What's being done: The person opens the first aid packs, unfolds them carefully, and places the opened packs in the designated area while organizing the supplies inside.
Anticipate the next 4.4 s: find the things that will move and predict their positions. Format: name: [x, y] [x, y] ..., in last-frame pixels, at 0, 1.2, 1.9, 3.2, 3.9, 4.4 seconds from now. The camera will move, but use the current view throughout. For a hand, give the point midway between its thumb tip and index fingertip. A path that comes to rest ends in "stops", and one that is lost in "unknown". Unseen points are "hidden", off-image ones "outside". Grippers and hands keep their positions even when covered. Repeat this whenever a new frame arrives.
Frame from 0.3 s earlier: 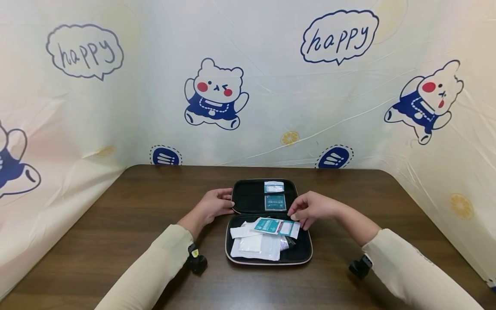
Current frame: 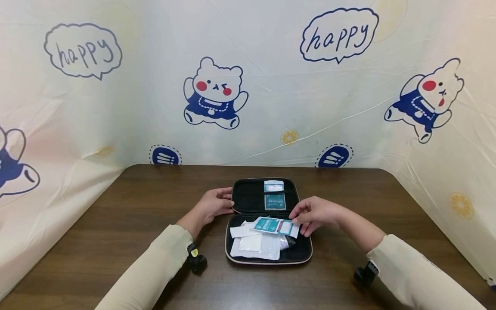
teal and white sachet: [277, 226] [283, 198] [273, 176] [268, 169] [266, 176] [268, 177]
right hand: [286, 222] [286, 182] [278, 168] [270, 160] [265, 166] [267, 168]

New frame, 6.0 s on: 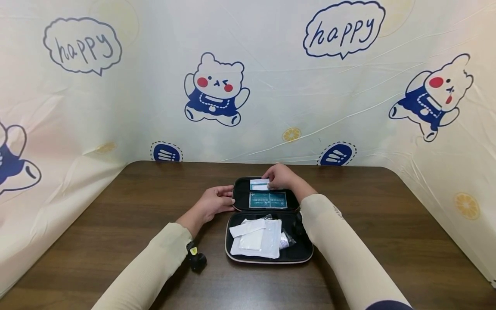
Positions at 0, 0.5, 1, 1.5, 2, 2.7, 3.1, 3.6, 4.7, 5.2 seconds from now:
narrow white bandage strip packet: [247, 227] [247, 227] [247, 227] [247, 227] [247, 227] [247, 227] [247, 228] [250, 225] [272, 191] [283, 179]
right hand: [258, 183] [262, 182] [267, 181] [271, 182] [271, 197] [254, 213] [250, 220] [251, 223] [273, 186] [284, 173]

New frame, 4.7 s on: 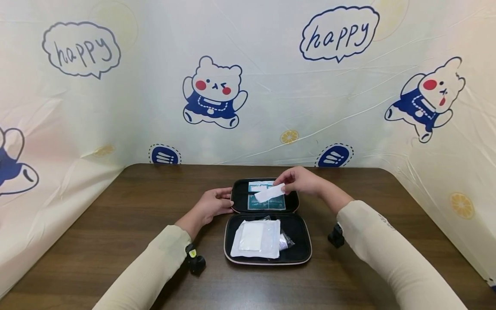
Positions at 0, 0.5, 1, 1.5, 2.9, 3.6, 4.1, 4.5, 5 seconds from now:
narrow white bandage strip packet: [270, 193] [281, 180] [288, 176] [287, 178] [285, 198] stops
right hand: [271, 187] [282, 174] [285, 166] [281, 167] [276, 189] [278, 187] [272, 190] [266, 205] [258, 224]

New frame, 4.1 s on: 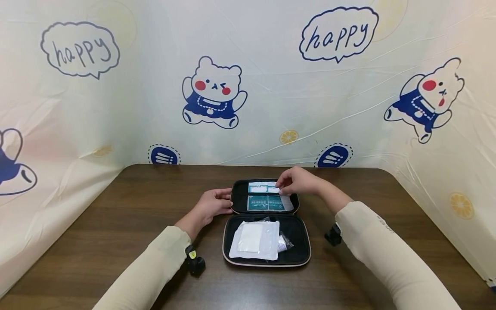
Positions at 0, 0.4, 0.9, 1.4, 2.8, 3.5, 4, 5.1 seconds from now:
large white gauze packets: [256, 239] [256, 239] [257, 239] [259, 232] [267, 180] [266, 174] [265, 181] [258, 194]
right hand: [271, 190] [265, 205] [258, 225] [258, 219] [269, 169] [265, 163] [263, 169] [257, 183]

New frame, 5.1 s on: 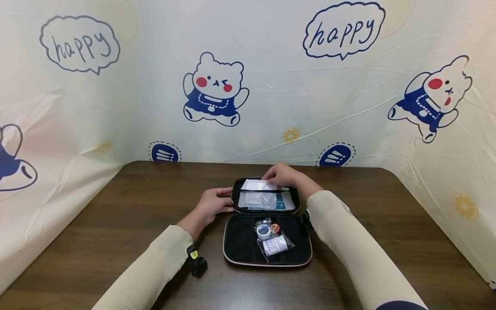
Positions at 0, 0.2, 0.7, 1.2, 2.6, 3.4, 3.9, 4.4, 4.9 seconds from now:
left hand: [226, 195] [226, 195] [226, 195] [226, 195] [226, 197] [219, 198] [221, 205] [232, 214] [251, 233]
right hand: [258, 183] [257, 184] [256, 185] [260, 183] [272, 182] [291, 187] [299, 194] [297, 207] [292, 223]

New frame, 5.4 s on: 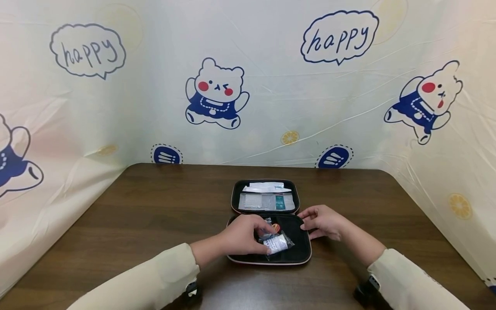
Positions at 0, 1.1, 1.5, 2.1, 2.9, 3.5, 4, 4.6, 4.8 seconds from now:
plastic-wrapped bandage roll: [276, 244] [263, 243] [261, 248] [266, 246] [275, 242] [278, 241] [278, 242] [291, 243] [291, 243]
left hand: [267, 244] [258, 245] [258, 252] [263, 248] [273, 244] [270, 245] [266, 245] [277, 246] [277, 245]

